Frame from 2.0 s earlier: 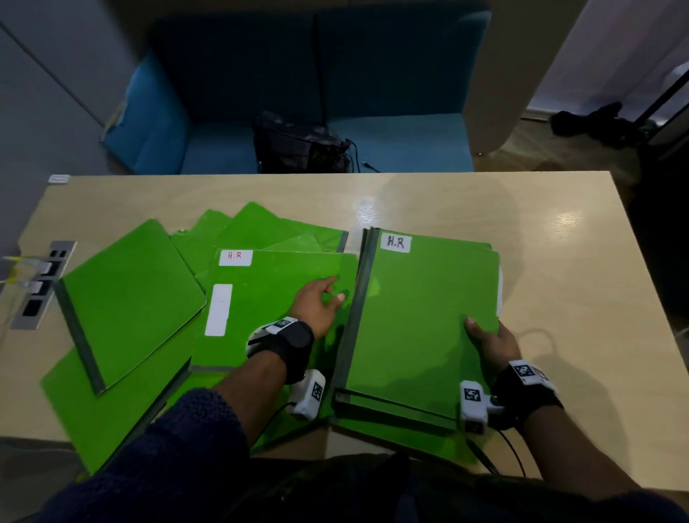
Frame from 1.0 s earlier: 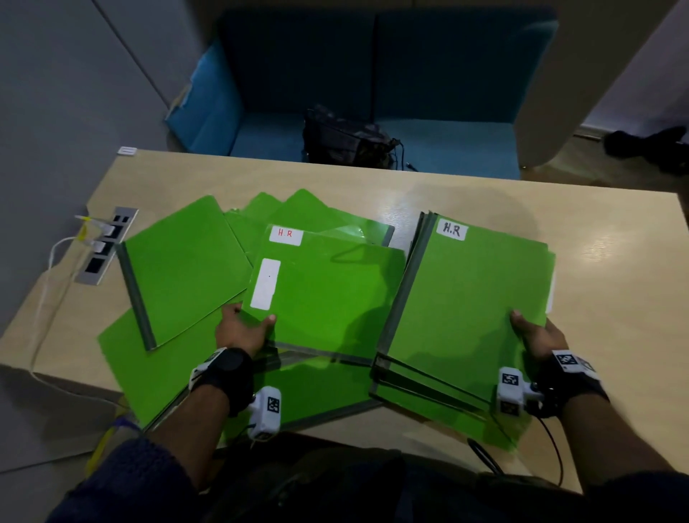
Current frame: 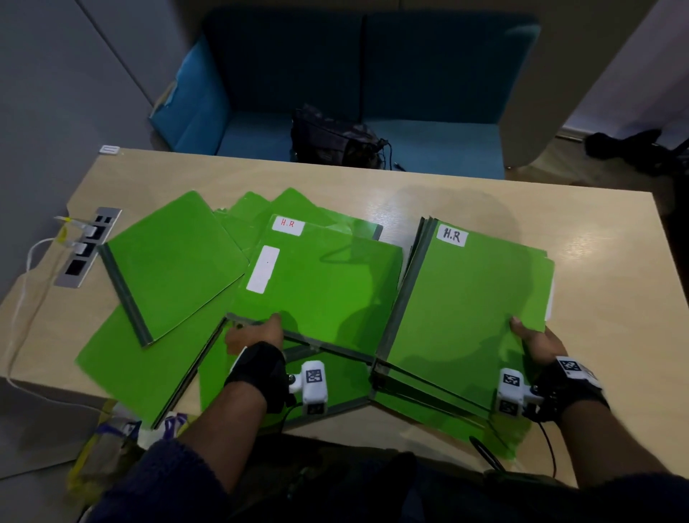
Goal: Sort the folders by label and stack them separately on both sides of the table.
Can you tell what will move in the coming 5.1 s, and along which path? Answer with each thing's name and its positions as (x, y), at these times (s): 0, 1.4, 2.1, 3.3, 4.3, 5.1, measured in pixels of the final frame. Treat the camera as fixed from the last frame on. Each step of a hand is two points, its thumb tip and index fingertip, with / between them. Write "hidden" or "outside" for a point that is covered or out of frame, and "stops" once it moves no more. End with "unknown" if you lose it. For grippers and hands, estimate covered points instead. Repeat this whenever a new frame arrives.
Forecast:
stack of green folders: (466, 322) (479, 325) (477, 328) (472, 338) (446, 264) (383, 293)
green folder with red H.R label and blank sticker: (318, 287) (319, 279) (320, 284) (463, 318) (439, 272) (379, 303)
left hand: (285, 309)/(242, 330) (291, 311)/(281, 334) (298, 316)/(302, 318) (428, 269)/(396, 249) (279, 244)/(272, 237) (191, 311)/(141, 325)
right hand: (505, 316)/(511, 322) (524, 325)/(527, 331) (526, 322)/(527, 329) (525, 316)/(521, 322) (500, 249)/(489, 258) (412, 265)/(422, 289)

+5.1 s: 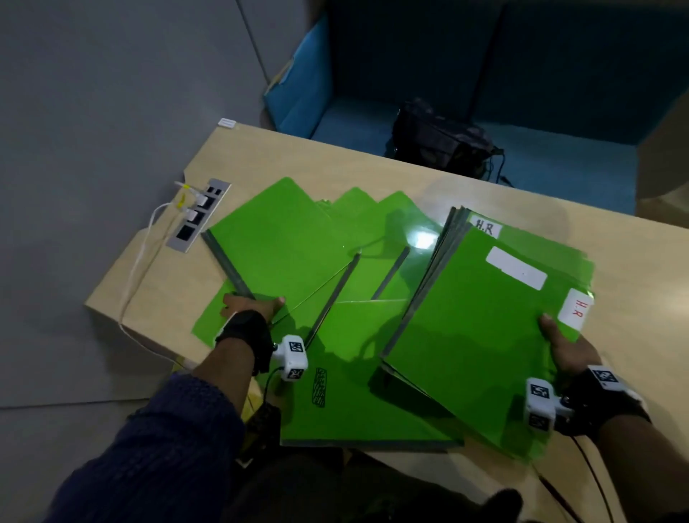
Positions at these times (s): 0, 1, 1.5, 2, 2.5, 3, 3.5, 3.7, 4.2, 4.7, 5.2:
stack of green folders: (491, 328) (491, 329) (489, 332) (489, 332) (487, 327) (485, 327) (481, 384) (483, 338) (491, 332) (500, 334) (508, 340)
green folder with red H.R label and blank sticker: (487, 340) (486, 339) (484, 340) (484, 339) (482, 336) (479, 336) (480, 387) hidden hidden hidden hidden
plain green folder with grey spine: (280, 248) (288, 288) (284, 264) (273, 262) (297, 272) (291, 259) (463, 245) (470, 304) (488, 326) (500, 330) (507, 333)
plain green folder with grey spine: (285, 318) (251, 349) (287, 283) (325, 290) (314, 277) hidden hidden hidden hidden hidden hidden
left hand: (285, 300)/(237, 302) (308, 352)/(307, 354) (255, 316)/(247, 319) (281, 321)/(280, 319) (341, 331)/(339, 336) (322, 305)/(312, 306) (379, 287)/(383, 263) (395, 313)/(396, 283) (414, 337)/(408, 299) (341, 369)/(308, 348) (315, 369)/(287, 379)
right hand: (542, 309)/(537, 333) (543, 314)/(539, 327) (544, 315)/(541, 326) (540, 315)/(539, 327) (544, 314)/(540, 328) (543, 314)/(541, 329) (548, 309)/(538, 328) (572, 307)/(547, 334) (542, 322)/(542, 337) (556, 326)/(558, 345) (565, 332)/(562, 350)

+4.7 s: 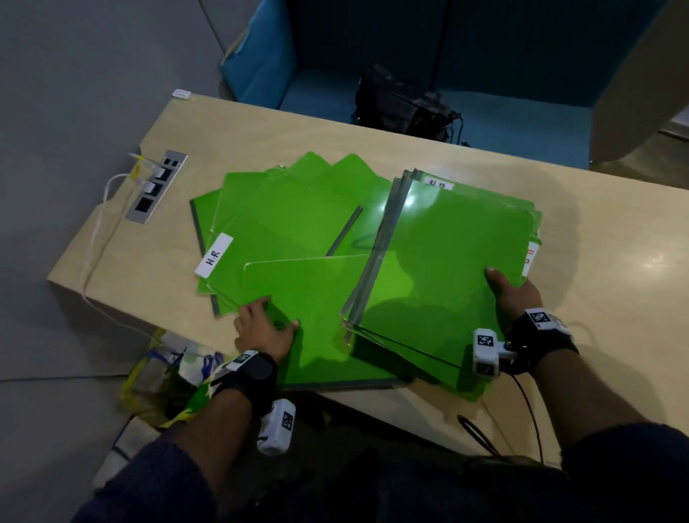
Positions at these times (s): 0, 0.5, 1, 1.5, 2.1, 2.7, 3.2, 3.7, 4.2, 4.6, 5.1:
stack of green folders: (444, 280) (451, 285) (450, 285) (450, 285) (446, 284) (444, 283) (444, 301) (445, 293) (451, 290) (473, 301) (470, 302)
green folder with black scribbled box: (318, 321) (319, 326) (264, 248) (283, 246) (283, 239) (295, 122) (431, 218) (459, 263) (458, 279) (478, 293) (476, 297)
green folder with black marks and torn spot: hidden hidden hidden hidden hidden (281, 265) (281, 265) (281, 265) (325, 224) (323, 236) (289, 246)
left hand: (298, 321)/(267, 305) (273, 322)/(250, 336) (216, 276)/(197, 298) (270, 276)/(255, 305) (293, 282)/(274, 298) (212, 157)/(214, 138) (398, 162)/(409, 139) (411, 223)/(386, 189) (364, 272)/(348, 235) (349, 290)/(337, 260) (334, 302)/(310, 264)
right hand: (491, 267)/(494, 286) (497, 271)/(499, 291) (498, 271)/(502, 292) (497, 272)/(501, 291) (497, 273)/(501, 284) (498, 274)/(503, 279) (496, 280)/(498, 286) (529, 274)/(502, 291) (505, 280)/(509, 292) (533, 292)/(528, 312) (525, 299)/(528, 315)

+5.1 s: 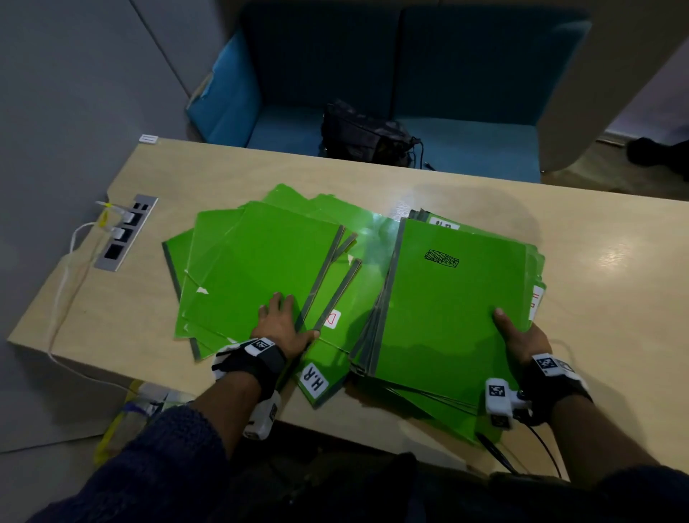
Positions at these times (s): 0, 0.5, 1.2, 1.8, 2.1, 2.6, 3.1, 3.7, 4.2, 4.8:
stack of green folders: (448, 317) (449, 317) (446, 319) (451, 332) (447, 329) (446, 326) (437, 321) (449, 322) (450, 326) (453, 309)
green folder with black scribbled box: (451, 313) (450, 313) (449, 314) (462, 351) (461, 360) hidden hidden hidden hidden hidden
green folder with black marks and torn spot: (266, 280) (264, 274) (270, 247) (400, 287) (402, 285) (427, 274) (432, 299) (453, 321) (456, 328) (451, 311)
green folder with I.T label: hidden hidden (281, 278) (281, 278) (281, 278) (281, 278) (281, 278) (281, 278) (281, 278) (270, 292)
left hand: (316, 331)/(289, 295) (298, 314)/(284, 289) (277, 280)/(288, 242) (321, 282)/(351, 283) (308, 283)/(301, 268) (363, 257)/(344, 247) (385, 283)/(362, 234) (400, 298)/(386, 249) (386, 284)/(379, 255) (314, 347)/(304, 309)
right hand: (497, 308)/(503, 323) (496, 306)/(507, 322) (497, 306)/(506, 317) (501, 313)/(500, 322) (531, 303)/(508, 325) (526, 307)/(503, 328) (525, 310)/(506, 331) (530, 311)/(506, 333) (505, 308)/(507, 319) (503, 287)/(504, 297)

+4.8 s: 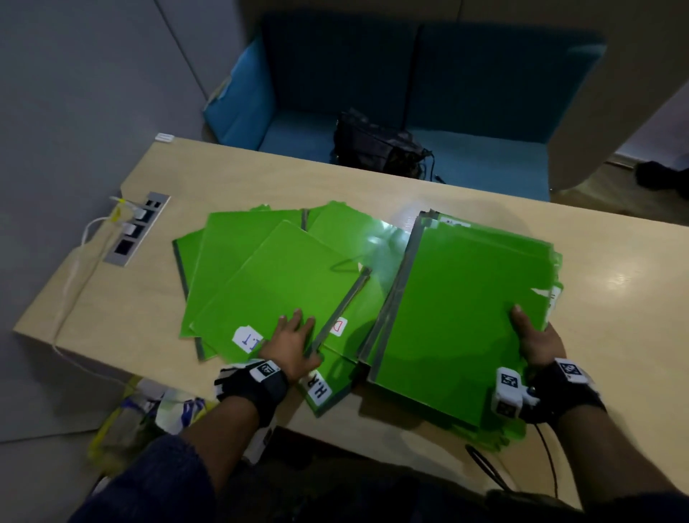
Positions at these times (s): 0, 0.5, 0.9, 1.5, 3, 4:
stack of green folders: (461, 324) (498, 348) (493, 349) (491, 347) (486, 346) (463, 324)
green folder with black marks and torn spot: (461, 326) (501, 351) (496, 352) (492, 352) hidden hidden
green folder with I.T label: (280, 297) (349, 289) (359, 282) (400, 274) (508, 338) (463, 318)
plain green folder with grey spine: (231, 259) (231, 259) (231, 259) (231, 259) (231, 259) (240, 271)
left hand: (319, 354)/(311, 315) (379, 329)/(391, 311) (371, 299)/(373, 306) (389, 275)/(411, 268) (448, 308)/(427, 282) (307, 322)/(270, 281)
right hand: (513, 305)/(512, 314) (564, 338)/(561, 351) (561, 335)/(552, 357) (552, 337)/(550, 354) (576, 338)/(551, 356) (518, 310)/(520, 332)

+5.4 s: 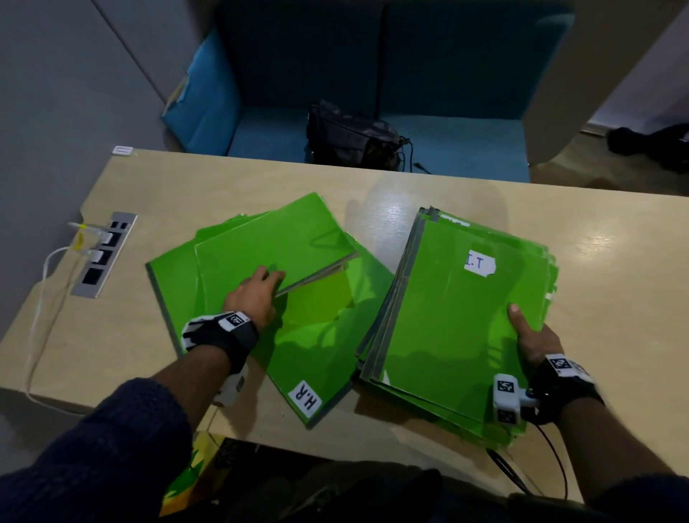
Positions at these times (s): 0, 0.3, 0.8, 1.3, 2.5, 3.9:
stack of green folders: (459, 321) (463, 326) (457, 332) (442, 323) (451, 332) (382, 316)
green folder with I.T label: (463, 318) (465, 322) (506, 308) hidden hidden hidden
plain green folder with grey spine: (274, 259) (360, 219) (465, 321) (500, 311) (466, 361) (334, 339)
green folder with black H.R label: (323, 334) (323, 334) (323, 334) (323, 334) (313, 316) (237, 296)
left hand: (265, 306)/(280, 273) (271, 249)/(314, 227) (331, 293)/(374, 300) (379, 275)/(378, 253) (293, 340)/(230, 344) (229, 326)/(176, 353)
right hand: (513, 303)/(518, 321) (515, 300)/(517, 320) (522, 303)/(512, 320) (528, 302)/(515, 320) (509, 318)/(514, 335) (420, 282)/(431, 302)

